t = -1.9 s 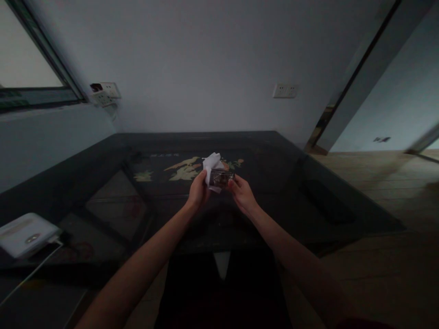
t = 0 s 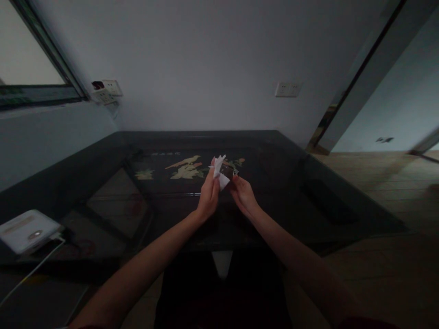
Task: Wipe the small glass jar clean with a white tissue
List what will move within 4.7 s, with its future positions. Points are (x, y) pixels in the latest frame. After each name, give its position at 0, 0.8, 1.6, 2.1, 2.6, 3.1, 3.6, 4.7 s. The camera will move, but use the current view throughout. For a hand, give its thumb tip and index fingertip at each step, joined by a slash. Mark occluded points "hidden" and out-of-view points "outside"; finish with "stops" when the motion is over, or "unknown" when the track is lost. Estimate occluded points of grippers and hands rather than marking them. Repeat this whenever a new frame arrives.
white tissue: (219, 172) (225, 174) (229, 172) (217, 169) (216, 173) (217, 172) (228, 174) (224, 176)
left hand: (218, 179)/(217, 160) (222, 183)/(224, 165) (227, 186)/(234, 168) (214, 173)/(220, 167) (213, 174)/(220, 171) (214, 175)/(218, 167) (226, 184)/(227, 165) (217, 178)/(218, 165)
right hand: (234, 175)/(227, 175) (239, 173)/(230, 172) (235, 174)/(231, 174) (236, 175)/(229, 173) (234, 174)/(231, 173) (235, 173)/(227, 175) (238, 172)/(229, 170) (229, 178)/(234, 166)

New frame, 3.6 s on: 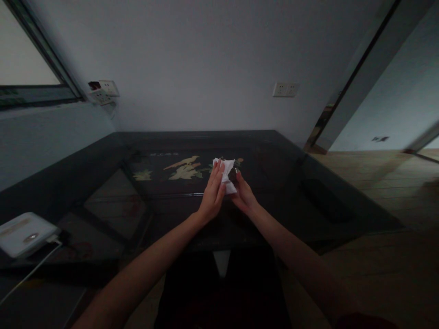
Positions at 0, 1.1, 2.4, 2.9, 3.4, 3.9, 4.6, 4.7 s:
white tissue: (226, 175) (222, 177) (216, 175) (223, 178) (226, 179) (227, 178) (224, 175) (227, 181)
left hand: (225, 184)/(225, 165) (215, 178)/(217, 165) (217, 175)/(219, 165) (235, 197)/(225, 166) (224, 198)/(227, 174) (222, 184)/(228, 168) stops
right hand: (237, 172)/(228, 170) (227, 178)/(232, 166) (224, 182)/(233, 160) (225, 182)/(235, 161) (232, 176)/(239, 161) (221, 188)/(229, 169) (229, 180)/(240, 163) (230, 179)/(239, 163)

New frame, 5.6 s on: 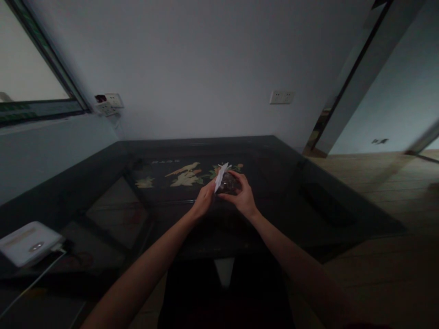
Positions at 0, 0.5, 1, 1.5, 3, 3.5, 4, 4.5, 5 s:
small glass jar: (230, 185) (239, 178) (232, 186) (228, 186) (233, 180) (228, 185) stops
white tissue: (221, 176) (228, 187) (224, 182) (215, 172) (215, 178) stops
left hand: (215, 180)/(223, 175) (218, 188)/(226, 177) (219, 184)/(224, 172) (215, 180)/(224, 178) (214, 182)/(221, 183) (215, 183)/(222, 185) (215, 186)/(222, 190) stops
right hand: (219, 195)/(229, 173) (229, 185)/(239, 168) (217, 199)/(227, 176) (218, 197)/(227, 174) (228, 186)/(236, 170) (221, 193)/(228, 175) (225, 188)/(230, 174) (226, 187)/(233, 172) (225, 188)/(229, 175)

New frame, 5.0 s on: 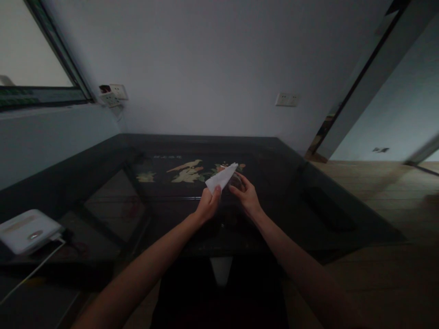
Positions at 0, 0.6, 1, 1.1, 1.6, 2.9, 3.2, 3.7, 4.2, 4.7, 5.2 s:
small glass jar: (235, 182) (234, 182) (236, 179) (236, 178) (245, 175) (233, 182) (235, 183) (234, 183) (227, 187) (243, 176) (260, 170)
white tissue: (221, 177) (221, 178) (217, 175) (218, 175) (223, 183) (216, 180) (218, 182) (217, 178) (218, 179) (218, 181) (224, 188)
left hand: (220, 184)/(225, 187) (220, 185)/(225, 184) (215, 180)/(221, 183) (216, 180)/(222, 182) (227, 191)/(229, 176) (214, 180)/(220, 182) (218, 184)/(225, 184) (217, 183)/(224, 183) unknown
right hand: (229, 187)/(233, 174) (228, 188)/(231, 174) (233, 185)/(236, 170) (234, 184)/(238, 169) (239, 178)/(246, 168) (224, 191)/(233, 170) (226, 187)/(237, 168) (224, 191)/(233, 170) (220, 196)/(226, 172) (235, 180)/(246, 165) (255, 174)/(268, 159)

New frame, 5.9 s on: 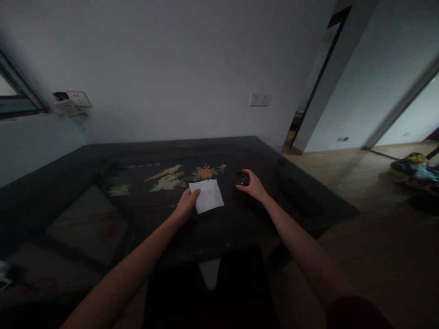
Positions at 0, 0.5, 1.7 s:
white tissue: (207, 196) (211, 198) (239, 208)
left hand: (201, 190)/(203, 187) (207, 192)/(201, 182) (234, 207)/(237, 196)

